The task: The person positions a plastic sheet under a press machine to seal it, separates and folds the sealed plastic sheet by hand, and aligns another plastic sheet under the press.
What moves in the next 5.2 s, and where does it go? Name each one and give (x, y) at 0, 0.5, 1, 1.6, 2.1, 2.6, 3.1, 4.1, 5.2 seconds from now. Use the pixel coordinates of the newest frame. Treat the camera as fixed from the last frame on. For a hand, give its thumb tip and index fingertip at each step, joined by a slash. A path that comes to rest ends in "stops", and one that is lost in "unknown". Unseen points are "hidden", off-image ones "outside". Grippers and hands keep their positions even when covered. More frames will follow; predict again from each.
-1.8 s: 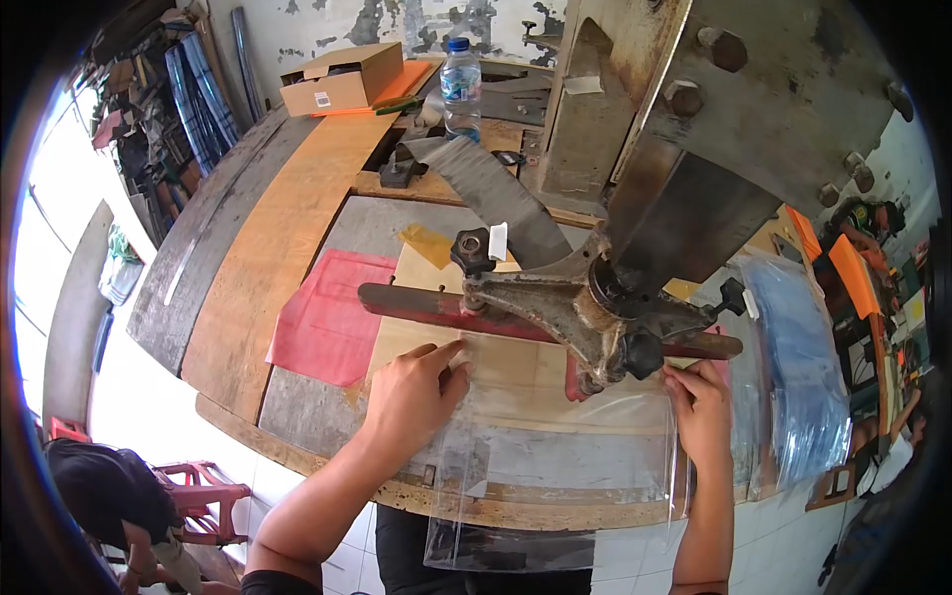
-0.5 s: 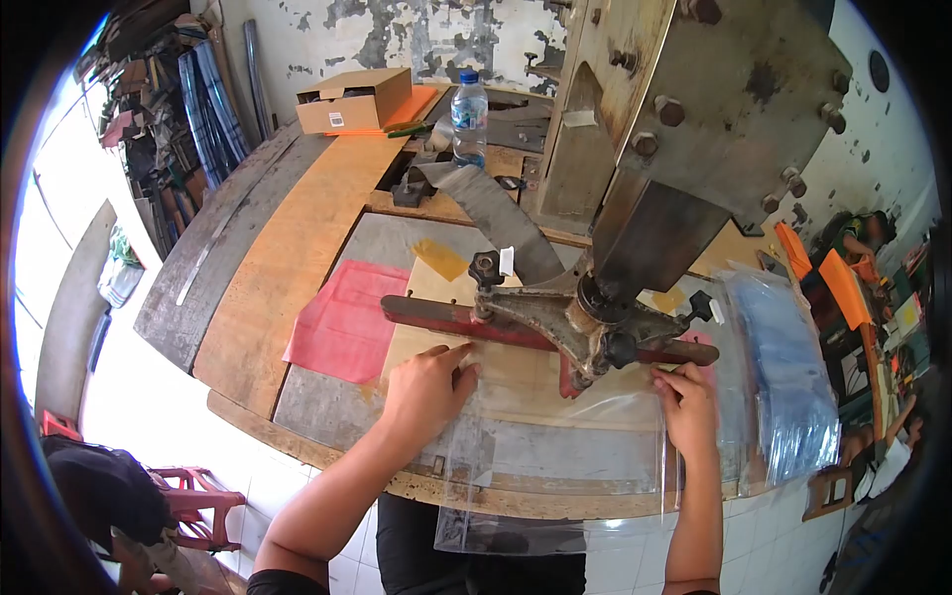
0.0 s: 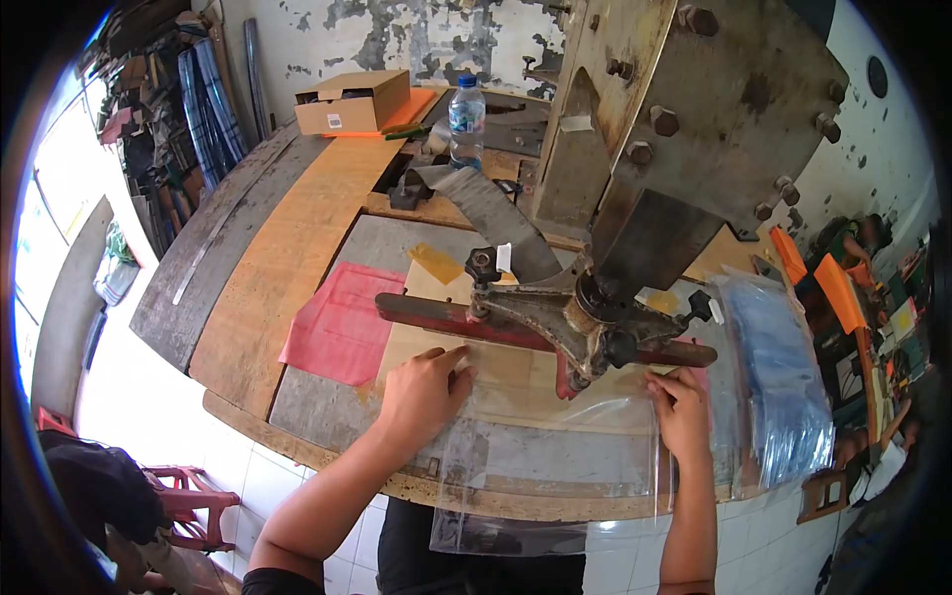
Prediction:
left hand: (469, 374)/(464, 351) (472, 375)/(467, 352) (462, 409)/(465, 389) outside/(515, 562) outside outside outside outside (347, 428)/(353, 432)
right hand: (653, 388)/(651, 374) (654, 389)/(653, 376) (663, 409)/(662, 394) outside outside outside outside (668, 593)/(642, 556) (700, 477)/(692, 484)

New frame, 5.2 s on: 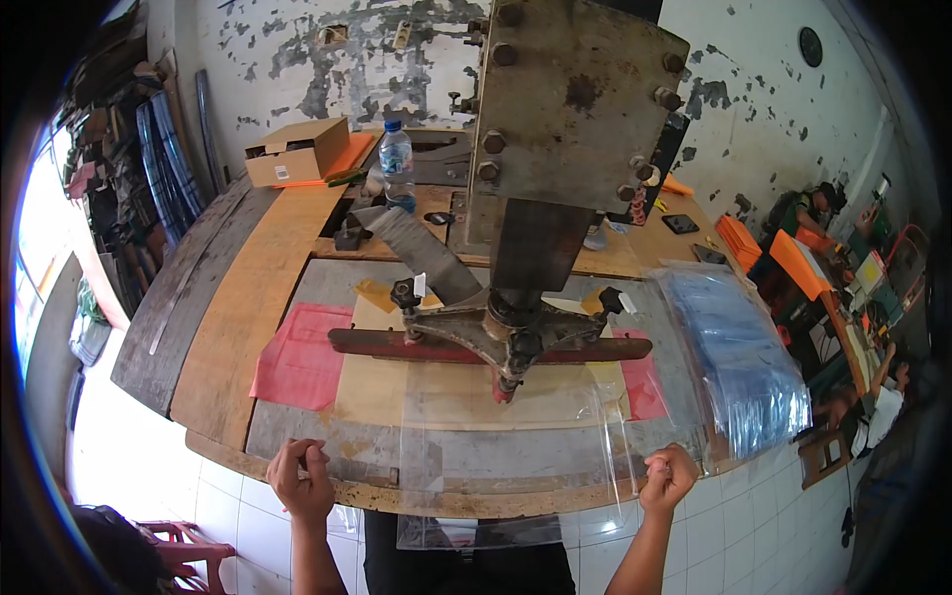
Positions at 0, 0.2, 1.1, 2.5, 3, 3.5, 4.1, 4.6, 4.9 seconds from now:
clear plastic sheet pouch: (509, 455) (509, 455) (509, 455) (509, 455) (508, 451) (509, 459) (515, 469) (495, 484) (496, 483)
left hand: (311, 445)/(317, 448) (310, 445)/(317, 450) (309, 443)/(317, 448) (342, 444)/(338, 433) (401, 393)/(392, 382) (406, 398)/(395, 396) (407, 406)/(397, 403) (376, 449)/(362, 417) (373, 452)/(363, 411)
right hand: (655, 457)/(652, 466) (655, 459)/(652, 467) (659, 459)/(654, 467) (633, 425)/(638, 413) (598, 381)/(604, 387) (603, 384)/(608, 382) (620, 385)/(621, 382) (607, 444)/(617, 417) (611, 442)/(618, 421)

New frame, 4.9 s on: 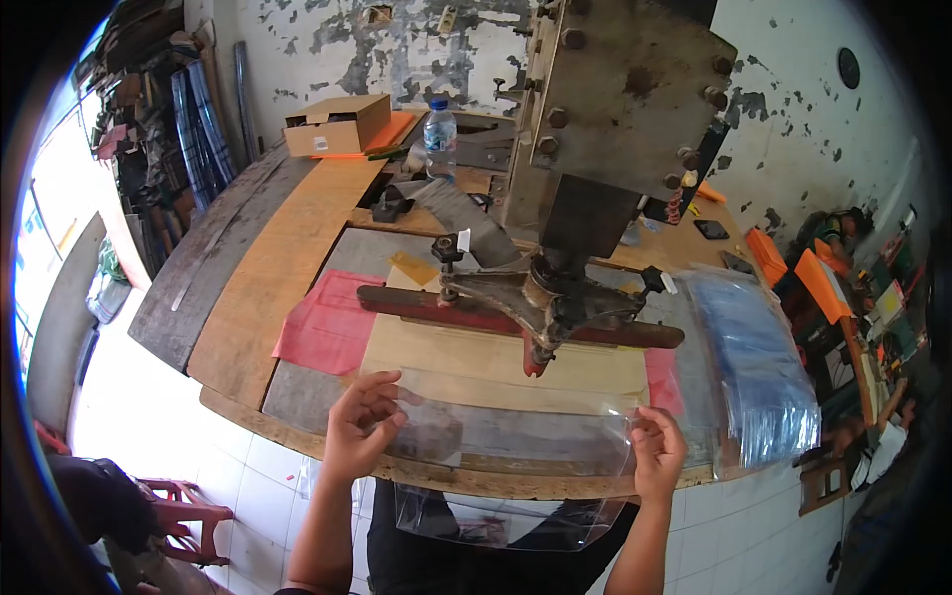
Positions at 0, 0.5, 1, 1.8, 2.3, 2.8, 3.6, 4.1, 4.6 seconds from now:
clear plastic sheet pouch: (515, 461) (515, 459) (516, 458) (519, 466) (518, 465) (518, 465) (512, 468) (494, 498) (497, 506)
left hand: (396, 417)/(391, 375) (398, 421)/(396, 368) (403, 424)/(399, 369) (406, 427)/(397, 374) (407, 427)/(399, 382) (410, 423)/(400, 379) (392, 401)/(386, 370) (527, 486)/(536, 459) (527, 474)/(519, 463)
right hand: (632, 430)/(641, 409) (632, 431)/(641, 405) (632, 429)/(640, 404) (631, 423)/(636, 398) (629, 422)/(636, 397) (632, 423)/(637, 399) (643, 441)/(649, 414) (587, 511)/(608, 470) (592, 508)/(608, 470)

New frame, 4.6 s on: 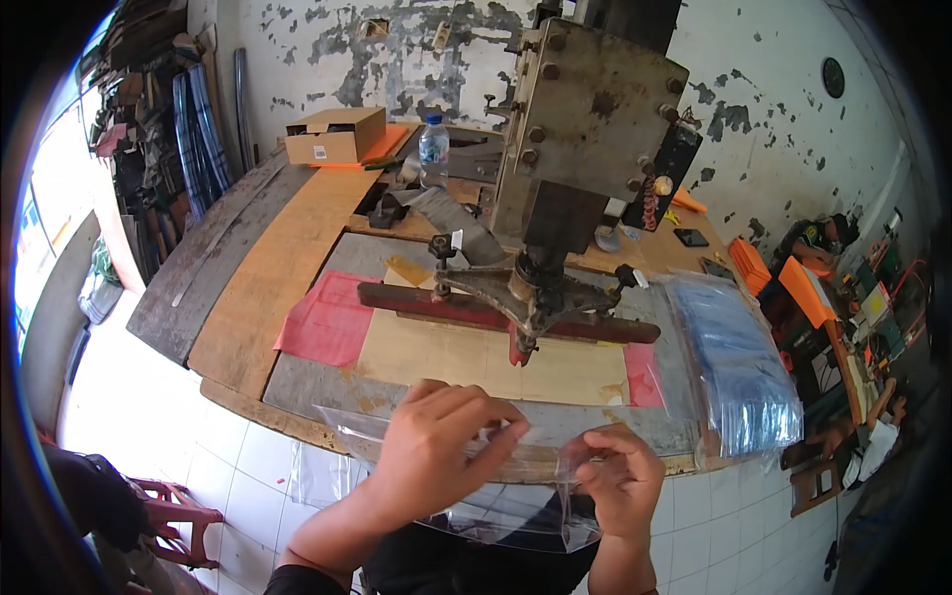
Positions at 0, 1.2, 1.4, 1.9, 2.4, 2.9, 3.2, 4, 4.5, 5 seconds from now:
clear plastic sheet pouch: (488, 479) (478, 459) (474, 462) (508, 481) (501, 422) (496, 427) (537, 479) (582, 467) (588, 473) (608, 480)
left hand: (514, 437)/(507, 425) (313, 457)/(338, 435) (309, 462)/(324, 409) (473, 494)/(469, 465) (351, 432)/(362, 422) (349, 441)/(356, 420) (423, 454)/(434, 428) (531, 492)/(505, 473) (532, 515)/(503, 488) (550, 517)/(532, 494)
right hand: (575, 471)/(588, 436) (582, 473)/(607, 410) (581, 479)/(613, 411) (559, 473)/(578, 425) (570, 508)/(587, 483) (625, 520)/(600, 517) (571, 521)/(572, 490) (632, 477)/(592, 429) (597, 511)/(572, 467) (547, 502)/(550, 464)

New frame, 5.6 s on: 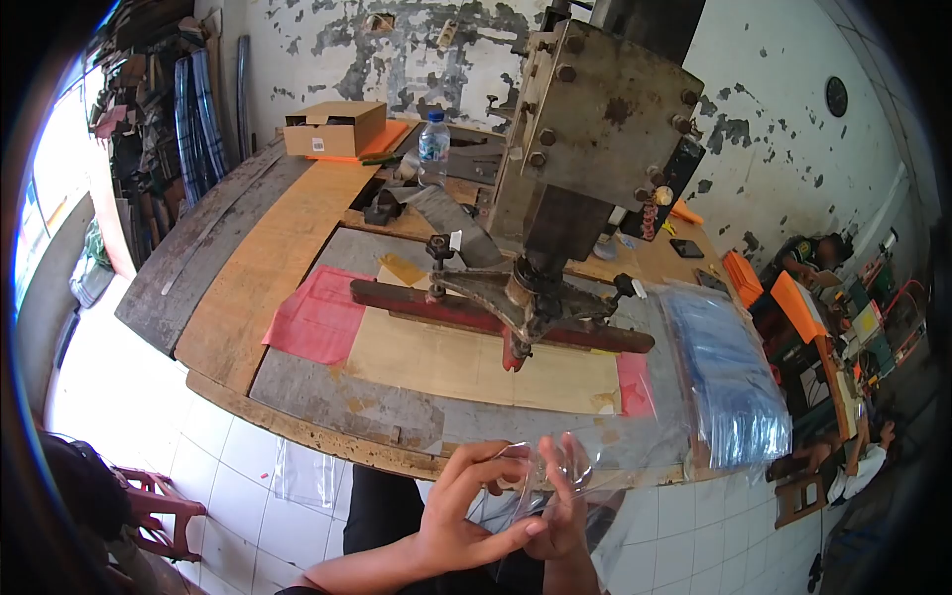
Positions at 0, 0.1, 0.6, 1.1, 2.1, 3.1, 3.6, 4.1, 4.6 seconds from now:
clear plastic sheet pouch: (580, 491) (578, 492) (558, 495) (548, 496) (546, 498) (512, 472) (506, 482) (503, 494) (507, 492)
left hand: (545, 522)/(523, 462) (535, 517)/(513, 462) (498, 458)/(511, 418) (507, 468)/(516, 434) (514, 483)/(511, 443) (442, 398)/(448, 378) (453, 421)/(459, 394) (498, 479)/(496, 445) (500, 471)/(497, 458)
right hand: (525, 522)/(546, 459) (527, 527)/(540, 464) (483, 502)/(496, 445) (500, 517)/(510, 457) (488, 500)/(498, 459) outside/(509, 578) (650, 552)/(643, 505) (529, 473)/(528, 451) (545, 454)/(543, 449)

